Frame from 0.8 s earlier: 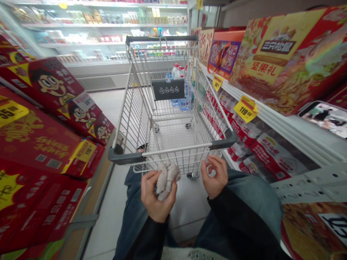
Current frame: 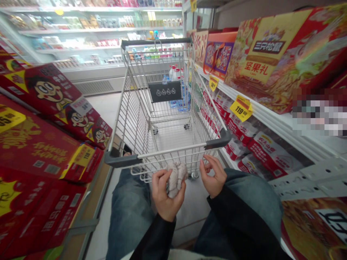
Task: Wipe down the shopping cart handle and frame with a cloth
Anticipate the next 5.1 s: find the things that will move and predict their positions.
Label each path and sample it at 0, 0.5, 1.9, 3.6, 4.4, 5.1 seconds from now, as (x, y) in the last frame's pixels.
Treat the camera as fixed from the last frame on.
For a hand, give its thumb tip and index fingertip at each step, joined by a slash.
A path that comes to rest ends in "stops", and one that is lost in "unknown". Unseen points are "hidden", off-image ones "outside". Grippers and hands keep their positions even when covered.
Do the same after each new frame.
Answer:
light gray cloth: (177, 178) (179, 176) (196, 169) (223, 163) (202, 163) (203, 165)
left hand: (180, 179)/(173, 172) (182, 178)/(177, 170) (198, 175)/(193, 164) (219, 171)/(223, 156) (202, 175)/(208, 164) (199, 177)/(209, 165)
right hand: (203, 162)/(203, 157) (205, 161)/(204, 156) (219, 152)/(218, 149) (227, 153)/(219, 151) (223, 154)/(215, 152) (220, 155)/(213, 154)

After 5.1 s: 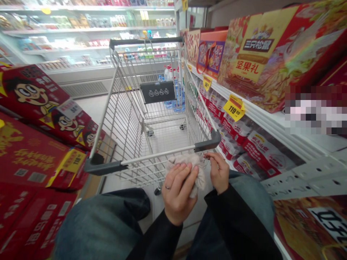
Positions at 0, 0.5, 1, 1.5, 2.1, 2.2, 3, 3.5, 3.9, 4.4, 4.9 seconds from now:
light gray cloth: (192, 170) (183, 172) (172, 175) (153, 179) (150, 180) (155, 181) (127, 184) (109, 192) (99, 195) (93, 196) (99, 197)
left hand: (189, 182)/(198, 170) (181, 183)/(187, 171) (174, 185)/(176, 173) (159, 187)/(151, 176) (155, 186)/(148, 178) (159, 187)/(155, 179) (141, 187)/(119, 185) (127, 190)/(97, 190) (118, 191)/(83, 195) (114, 191)/(84, 196) (118, 191)/(87, 198)

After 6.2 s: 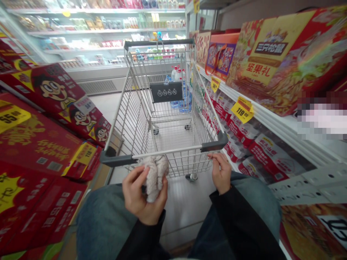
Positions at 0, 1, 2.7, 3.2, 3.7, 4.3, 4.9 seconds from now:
light gray cloth: (155, 175) (185, 170) (228, 160) (227, 160) (217, 170) (206, 172) (192, 173)
left hand: (163, 176)/(149, 169) (191, 174)/(185, 164) (231, 172)/(238, 156) (226, 173)/(236, 158) (212, 176)/(222, 164) (201, 179)/(212, 169) (191, 178)/(196, 168)

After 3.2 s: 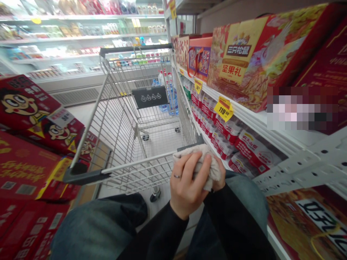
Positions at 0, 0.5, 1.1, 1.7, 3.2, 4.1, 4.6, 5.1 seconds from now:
light gray cloth: (203, 162) (198, 173) (189, 176) (174, 179) (161, 189) (141, 192) (134, 194) (132, 196)
left hand: (204, 175)/(209, 160) (194, 180)/(201, 167) (185, 184)/(194, 173) (174, 185)/(177, 174) (160, 191)/(160, 180) (148, 195)/(139, 186) (141, 197)/(130, 190) (136, 199)/(124, 192)
right hand: (213, 154)/(201, 154) (212, 155)/(200, 153) (209, 155)/(199, 153) (208, 155)/(200, 153) (206, 156)/(200, 154) (197, 162)/(200, 157) (197, 162)/(199, 157) (198, 162)/(195, 162)

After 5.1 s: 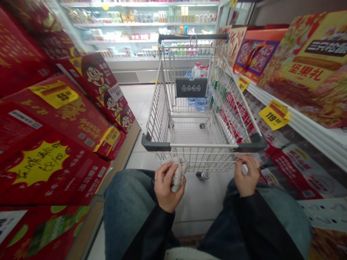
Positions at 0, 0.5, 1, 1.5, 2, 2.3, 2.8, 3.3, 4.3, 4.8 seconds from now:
light gray cloth: (178, 171) (165, 168) (155, 168) (153, 167) (158, 172) (161, 174) (172, 173) (180, 176) (190, 176) (198, 175)
left hand: (179, 175)/(175, 165) (169, 172)/(160, 163) (163, 170)/(153, 164) (159, 170)/(148, 162) (163, 174)/(155, 168) (166, 176)/(158, 169) (176, 177)/(171, 170) (184, 178)/(182, 171) (192, 178)/(191, 170) (198, 178)/(198, 169)
right hand: (240, 160)/(236, 160) (239, 160)/(234, 159) (217, 168)/(215, 164) (215, 167)/(209, 161) (215, 167)/(210, 161) (215, 167)/(210, 160) (215, 167)/(210, 161) (215, 167)/(210, 160) (221, 166)/(218, 160) (224, 166)/(220, 160)

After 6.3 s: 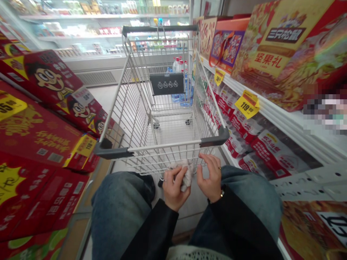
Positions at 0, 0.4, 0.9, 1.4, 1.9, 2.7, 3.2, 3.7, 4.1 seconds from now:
light gray cloth: (185, 177) (188, 174) (190, 177) (194, 178) (196, 177) (198, 172) (202, 172) (206, 171) (208, 171)
left hand: (185, 179)/(186, 169) (187, 179)/(188, 168) (188, 180)/(190, 169) (192, 181)/(196, 171) (193, 181)/(197, 170) (197, 177)/(201, 168) (201, 176)/(205, 167) (202, 175)/(207, 168) (201, 176)/(210, 167)
right hand: (203, 165)/(200, 156) (210, 160)/(206, 154) (209, 163)/(205, 154) (210, 165)/(209, 163) (209, 156)/(206, 149) (213, 153)/(206, 147) (214, 153)/(206, 147) (217, 154)/(206, 147) (221, 154)/(207, 147)

